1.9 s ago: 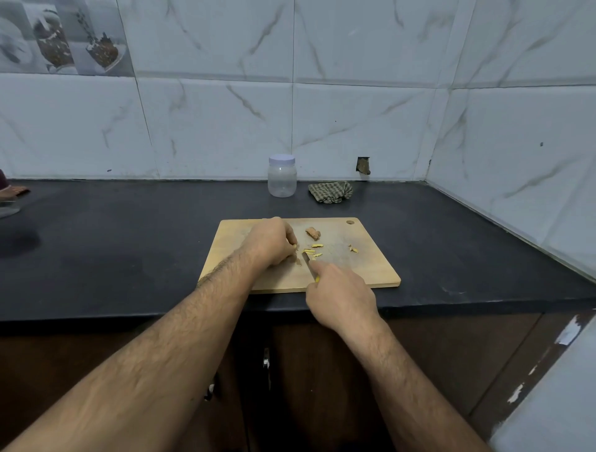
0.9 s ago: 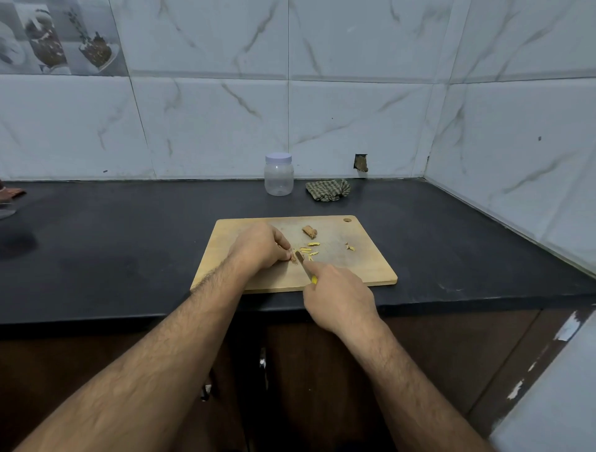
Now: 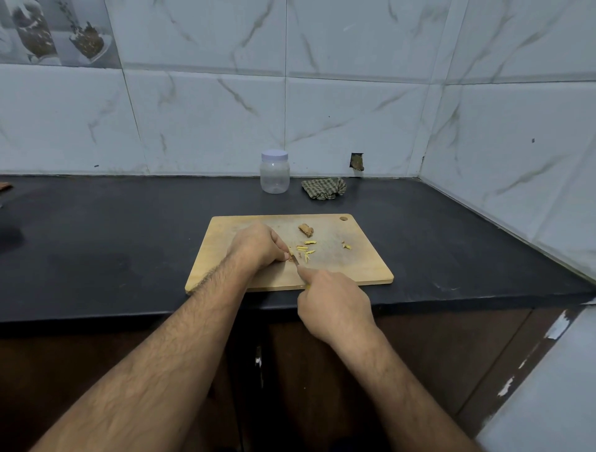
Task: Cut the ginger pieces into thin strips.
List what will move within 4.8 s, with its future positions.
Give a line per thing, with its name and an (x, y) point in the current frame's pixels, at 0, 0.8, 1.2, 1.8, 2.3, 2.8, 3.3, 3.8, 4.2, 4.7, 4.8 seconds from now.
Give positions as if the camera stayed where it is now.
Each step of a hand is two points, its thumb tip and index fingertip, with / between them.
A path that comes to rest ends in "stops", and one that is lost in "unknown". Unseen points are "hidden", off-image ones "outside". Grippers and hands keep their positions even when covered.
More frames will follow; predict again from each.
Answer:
right hand: (309, 289)/(295, 266) (301, 277)/(291, 249) (309, 283)/(298, 257) (300, 278)/(288, 249) (307, 281)/(298, 252) (301, 278)/(290, 252) (308, 282)/(297, 255) (301, 277)/(291, 248) (302, 279)/(289, 255) (306, 289)/(291, 263) (308, 286)/(293, 262)

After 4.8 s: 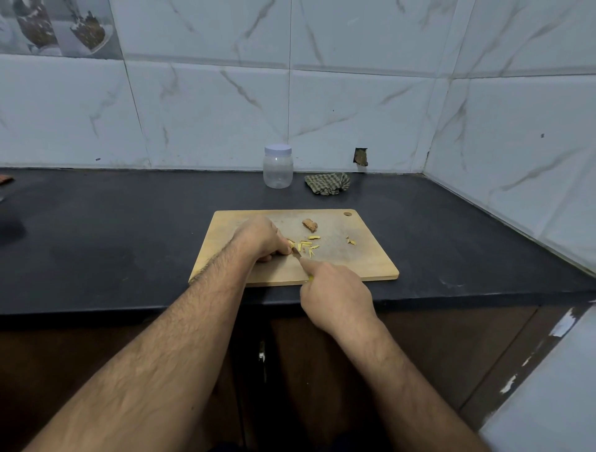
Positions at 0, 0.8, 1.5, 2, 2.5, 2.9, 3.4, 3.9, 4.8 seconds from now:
small yellow-handled knife: (301, 262) (287, 246) (333, 256) (338, 257) (327, 256) (311, 257) (311, 261) stops
thin ginger slice: hidden hidden hidden hidden hidden (278, 237) (288, 251) (291, 249) (295, 249)
left hand: (290, 251)/(284, 250) (266, 240)/(273, 240) (287, 228)/(296, 228) (321, 237)/(316, 237) (295, 215)/(295, 224) (277, 235)/(276, 243) (295, 247)/(284, 249) (287, 246)/(289, 251) (292, 243)/(295, 246)
right hand: (313, 281)/(298, 257) (295, 264)/(284, 249) (338, 265)/(329, 245) (342, 263)/(334, 246) (331, 262)/(321, 240) (319, 269)/(306, 239) (315, 269)/(305, 244) (317, 269)/(309, 238) (317, 272)/(308, 243)

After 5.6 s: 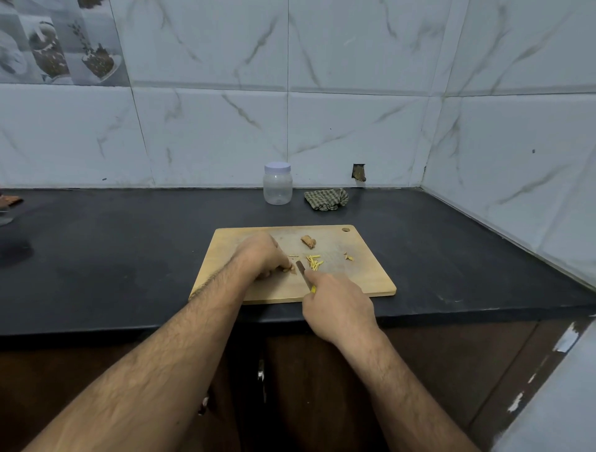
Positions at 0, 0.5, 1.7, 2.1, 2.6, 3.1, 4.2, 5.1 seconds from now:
small yellow-handled knife: (308, 281) (305, 280) (299, 277) (295, 273) (298, 274) (294, 273) (297, 281) (299, 279)
right hand: (310, 289)/(302, 261) (307, 287)/(298, 263) (303, 291)/(296, 265) (301, 290)/(293, 271) (305, 297)/(297, 266) stops

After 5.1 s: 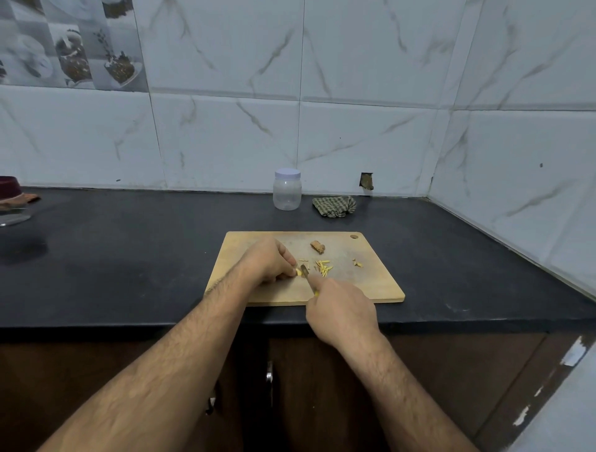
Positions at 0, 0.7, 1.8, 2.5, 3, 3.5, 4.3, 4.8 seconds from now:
small yellow-handled knife: (310, 282) (303, 274) (304, 280) (305, 282) (302, 279) (306, 279) (316, 274) (322, 273)
left hand: (294, 277)/(295, 271) (297, 274)/(297, 272) (298, 274)/(296, 272) (297, 276)/(294, 273) (296, 275)/(295, 273) (296, 275)/(295, 274) (277, 254)/(279, 263) (275, 255)/(278, 264)
right hand: (315, 294)/(305, 270) (312, 295)/(299, 275) (313, 304)/(299, 278) (312, 294)/(300, 266) (307, 291)/(297, 263) (315, 298)/(304, 271) (323, 288)/(314, 262) (329, 286)/(321, 267)

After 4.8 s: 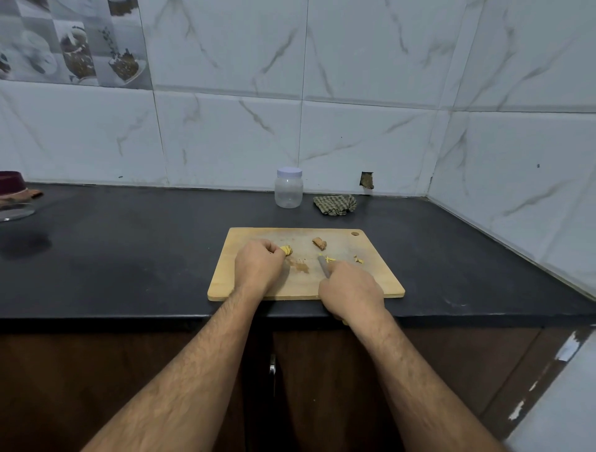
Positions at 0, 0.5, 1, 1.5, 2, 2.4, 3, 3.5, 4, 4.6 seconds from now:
small yellow-handled knife: (325, 268) (318, 279) (313, 261) (314, 261) (323, 273) (315, 277) (316, 281) (316, 278) (315, 276) (310, 276)
thin ginger slice: (286, 251) (286, 251) (285, 251) (286, 250) (305, 269) stops
left hand: (279, 250)/(282, 259) (276, 251)/(282, 258) (281, 252)/(273, 244) (287, 256)/(282, 255) (302, 268)/(300, 264) stops
right hand: (332, 280)/(323, 263) (326, 286)/(316, 290) (318, 269)/(309, 254) (316, 268)/(310, 254) (333, 282)/(319, 261) (323, 286)/(309, 261) (325, 299)/(310, 276) (323, 290)/(311, 263) (327, 298)/(313, 276) (318, 291)/(302, 276)

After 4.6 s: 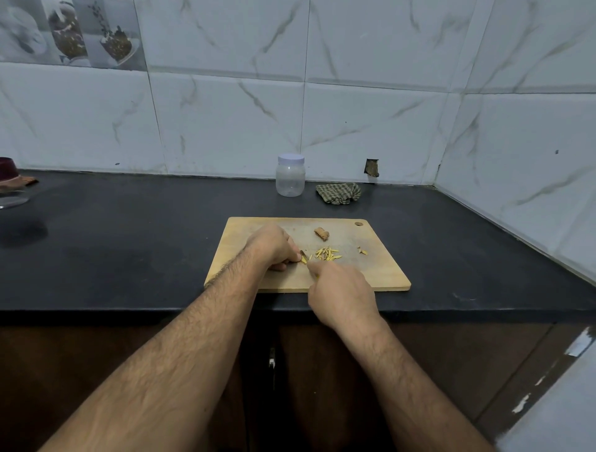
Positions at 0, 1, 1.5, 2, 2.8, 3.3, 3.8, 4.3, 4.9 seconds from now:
left hand: (302, 258)/(300, 258) (299, 260)/(300, 257) (299, 259)/(301, 257) (298, 258)/(296, 254) (297, 258)/(284, 258) stops
right hand: (320, 284)/(303, 268) (320, 282)/(304, 255) (323, 284)/(312, 255) (320, 279)/(306, 257) (321, 280)/(309, 255) (322, 287)/(308, 261) (318, 280)/(307, 255) (317, 277)/(303, 255) (325, 286)/(314, 263)

